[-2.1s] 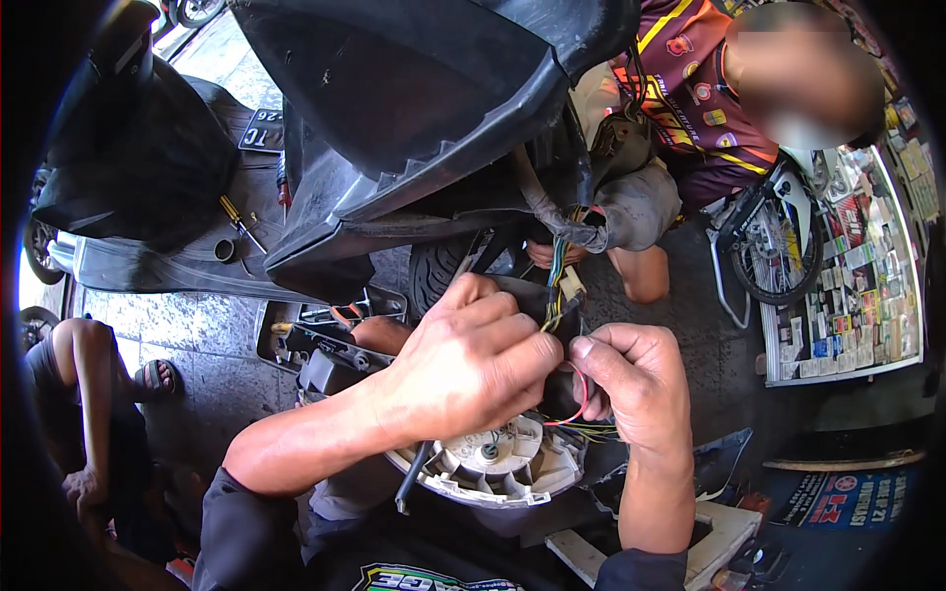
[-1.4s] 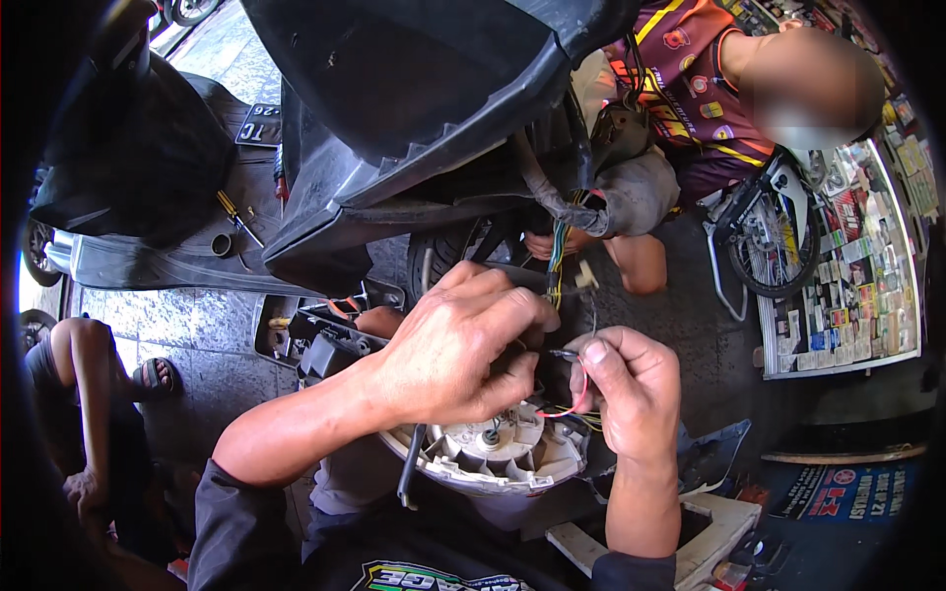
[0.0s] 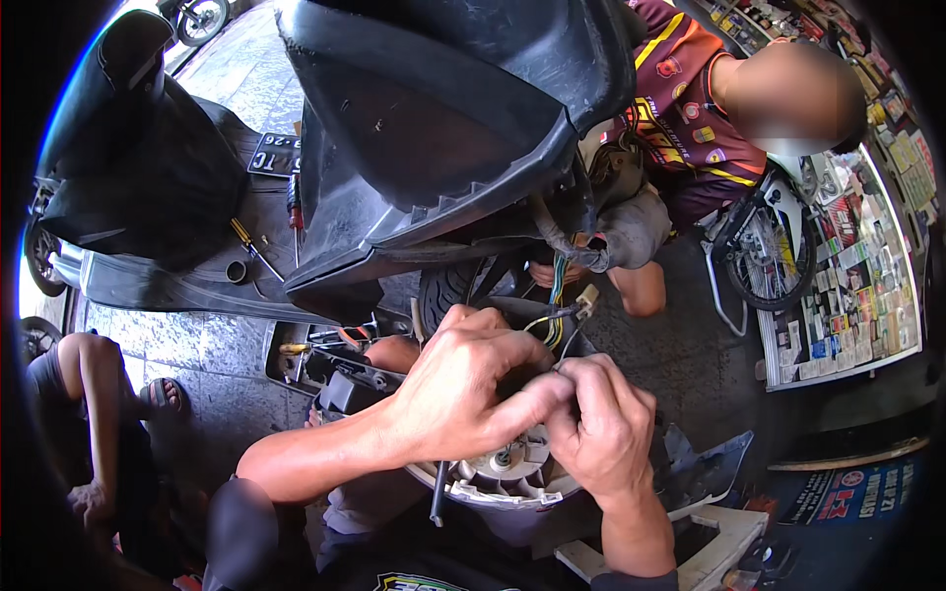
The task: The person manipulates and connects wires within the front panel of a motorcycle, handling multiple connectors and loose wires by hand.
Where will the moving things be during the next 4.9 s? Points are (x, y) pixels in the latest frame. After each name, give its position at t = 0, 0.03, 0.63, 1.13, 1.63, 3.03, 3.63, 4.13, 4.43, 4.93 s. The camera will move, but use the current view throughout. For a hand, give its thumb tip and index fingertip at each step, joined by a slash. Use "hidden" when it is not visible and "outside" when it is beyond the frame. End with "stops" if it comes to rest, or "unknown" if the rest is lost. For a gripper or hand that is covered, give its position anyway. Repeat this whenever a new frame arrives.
wire bundle with beige connector: (557, 337) (556, 337) (544, 327) (549, 319) (551, 317) (550, 333) (562, 303) (542, 313) stops
left hand: (552, 397)/(540, 369) (557, 397)/(541, 366) (534, 345)/(518, 359) (545, 334)/(522, 350) (546, 328)/(519, 338) (532, 360)/(521, 355) (548, 333)/(529, 330) (519, 343)/(508, 338) (532, 335)/(508, 347) (526, 335)/(519, 337)
right hand: (558, 385)/(566, 373) (558, 384)/(565, 373) (577, 361)/(585, 358) (537, 373)/(554, 361) (536, 355)/(551, 356) (545, 369)/(539, 377) (579, 348)/(575, 336) (540, 358)/(556, 348) (536, 367)/(553, 350) (532, 364)/(549, 349)

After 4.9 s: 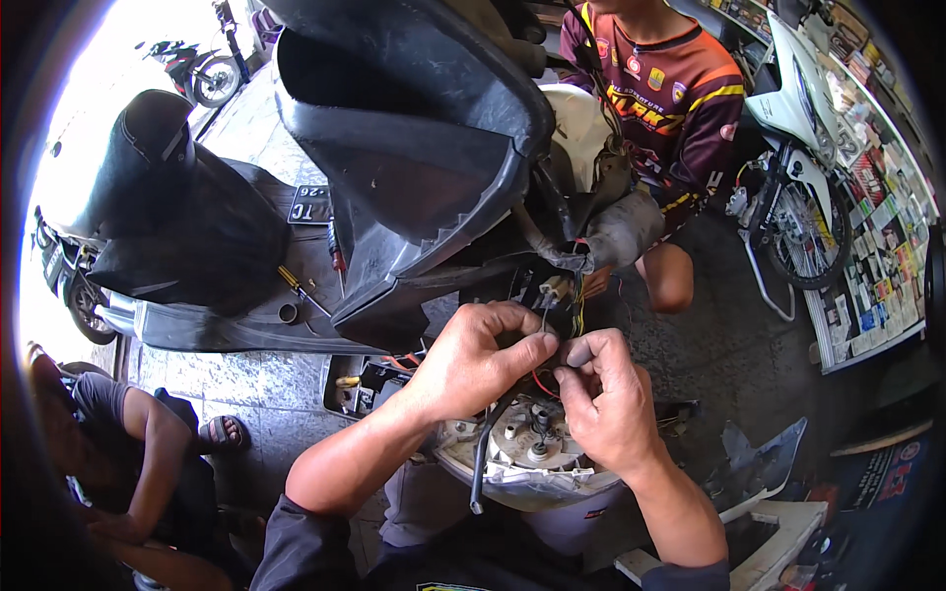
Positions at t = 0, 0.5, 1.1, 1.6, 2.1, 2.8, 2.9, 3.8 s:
wire bundle with beige connector: (566, 325) (569, 329) (572, 328) (576, 328) (587, 330) (566, 324) stops
strip of black electrical tape: hidden hidden hidden (593, 364) (585, 346) hidden hidden hidden
left hand: (550, 345)/(546, 347) (547, 364)/(542, 358) (560, 348)/(541, 357) (573, 355)/(560, 359) (567, 364)/(574, 350) (550, 351)/(546, 340) (551, 357)/(547, 345) (558, 347)/(548, 344)
right hand: (562, 372)/(575, 355) (566, 381)/(581, 353) (563, 373)/(580, 360) (602, 372)/(615, 364) (594, 322)/(594, 311) (560, 374)/(570, 355) (561, 374)/(567, 354) (567, 369)/(573, 349)

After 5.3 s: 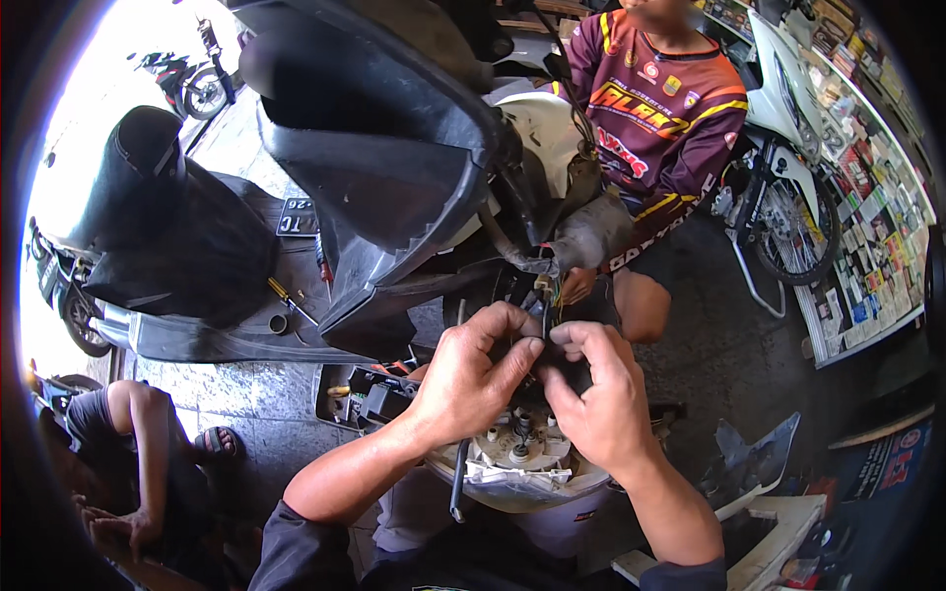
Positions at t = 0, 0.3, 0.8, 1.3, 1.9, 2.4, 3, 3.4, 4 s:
strip of black electrical tape: (547, 346) (541, 348) (582, 353) (569, 321) hidden hidden (561, 354) (546, 319) hidden
right hand: (547, 372)/(559, 335) (550, 365)/(552, 342) (604, 360)/(614, 356) (590, 310)/(597, 309) (544, 370)/(559, 347) (541, 365)/(558, 359) (576, 355)/(584, 355) (564, 316)/(581, 314) (537, 364)/(546, 350)

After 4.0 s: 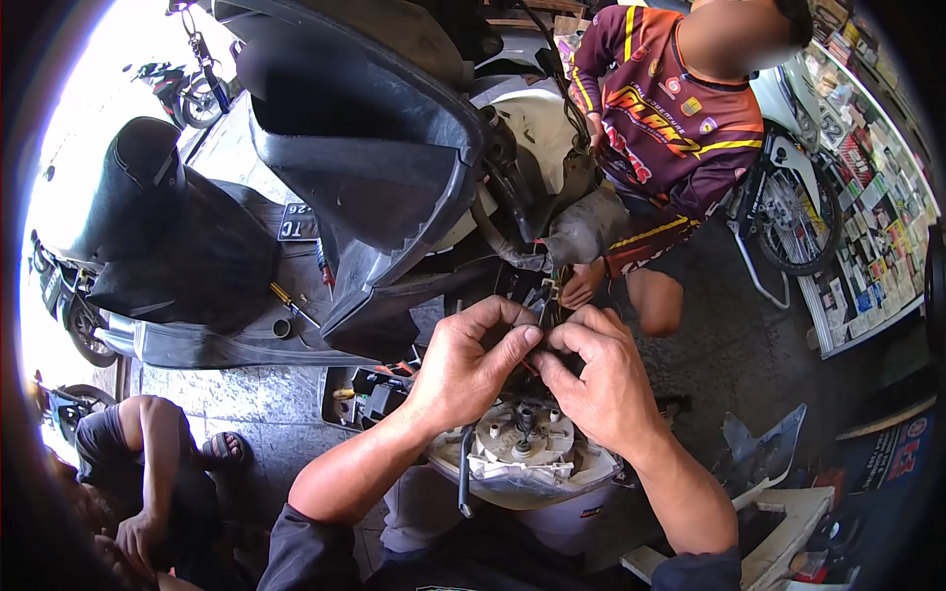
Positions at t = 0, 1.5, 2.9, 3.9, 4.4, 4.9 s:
wire bundle with beige connector: (547, 313) (540, 330) (546, 327) (553, 347) (547, 355) (539, 368)
left hand: (533, 331)/(530, 331) (522, 340)/(523, 340) (546, 397)/(544, 382) (534, 373)/(535, 367) (541, 418)/(552, 384) (523, 425)/(537, 398)
right hand: (540, 361)/(548, 347) (752, 278)/(745, 287) (559, 341)/(564, 347) (565, 398)/(569, 374) (564, 423)/(567, 408) (549, 420)/(556, 408)

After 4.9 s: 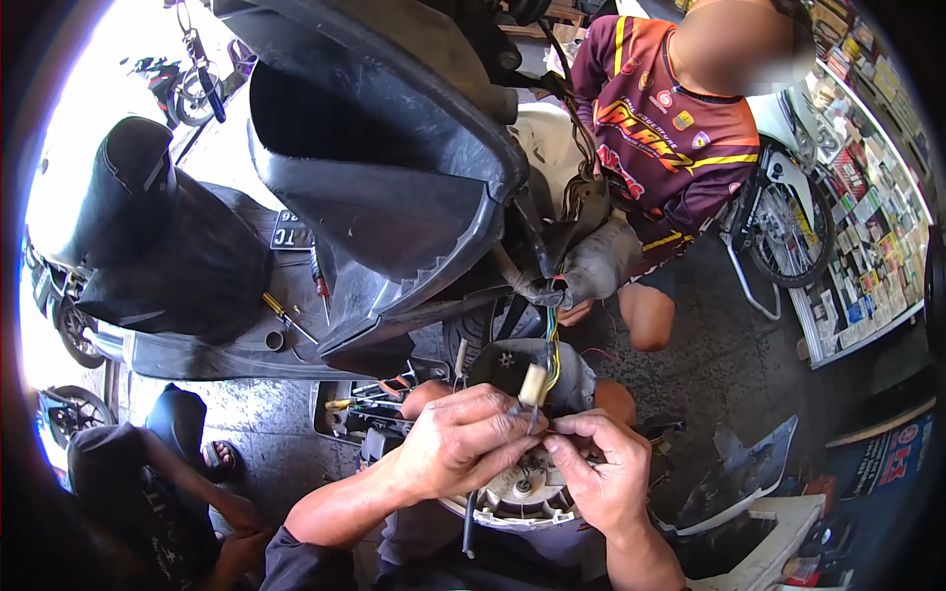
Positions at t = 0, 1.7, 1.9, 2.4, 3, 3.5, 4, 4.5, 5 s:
wire bundle with beige connector: (541, 390) (537, 367) (528, 372) (525, 366) (526, 354) (534, 349) (534, 352) stops
left hand: (525, 446)/(540, 420) (507, 369)/(512, 374) (511, 367)/(518, 376) (517, 372)/(526, 371) (522, 398)/(529, 382) (525, 401)/(536, 379) (523, 398)/(529, 387) stops
right hand: (550, 440)/(557, 428) (676, 428)/(663, 417) (700, 416)/(705, 400) (530, 417)/(539, 402) (538, 398)/(543, 379) (549, 397)/(542, 384) (541, 393)/(542, 381) (547, 393)/(539, 389) (547, 395)/(540, 396)

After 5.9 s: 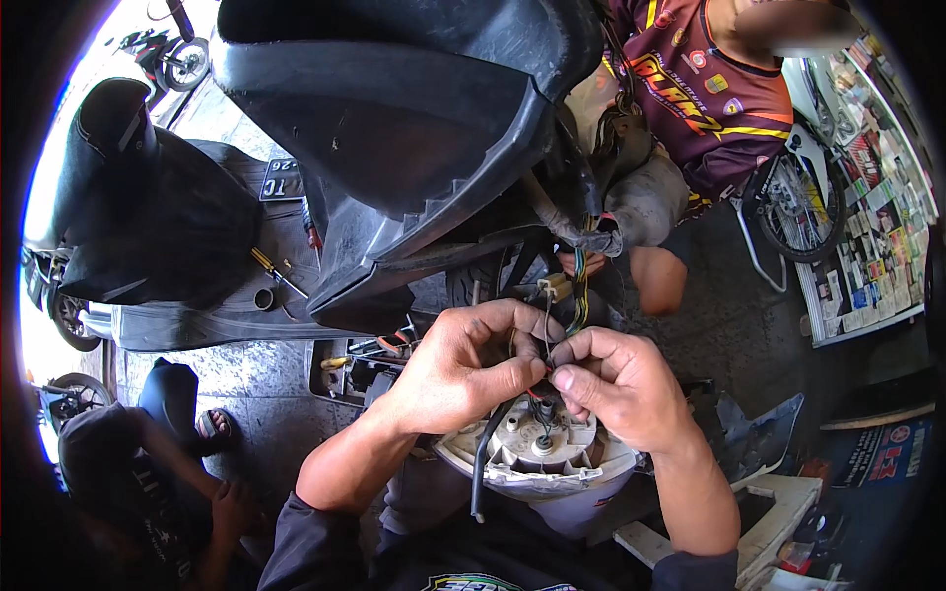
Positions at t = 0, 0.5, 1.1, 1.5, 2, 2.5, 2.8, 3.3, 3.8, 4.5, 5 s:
wire bundle with beige connector: (559, 319) (567, 313) (594, 316) (593, 318) (586, 313) (586, 325) (588, 325) (593, 326) (598, 324) (598, 318) (602, 315)
left hand: (541, 363)/(554, 338) (550, 347)/(573, 339) (576, 389)/(601, 321) (568, 389)/(597, 320) (551, 376)/(588, 308) (561, 382)/(572, 352) (562, 391)/(573, 361) (570, 376)/(581, 360) (572, 378)/(575, 368) (569, 376)/(580, 354) (589, 374)/(587, 353)
right hand: (555, 373)/(549, 367) (564, 374)/(579, 356) (596, 352)/(597, 347) (585, 352)/(592, 351) (578, 367)/(585, 348) (608, 342)/(612, 371) (610, 341)/(609, 376) (610, 378)/(605, 370) (606, 375)/(602, 366) (620, 354)/(617, 343) (619, 357)/(614, 350)

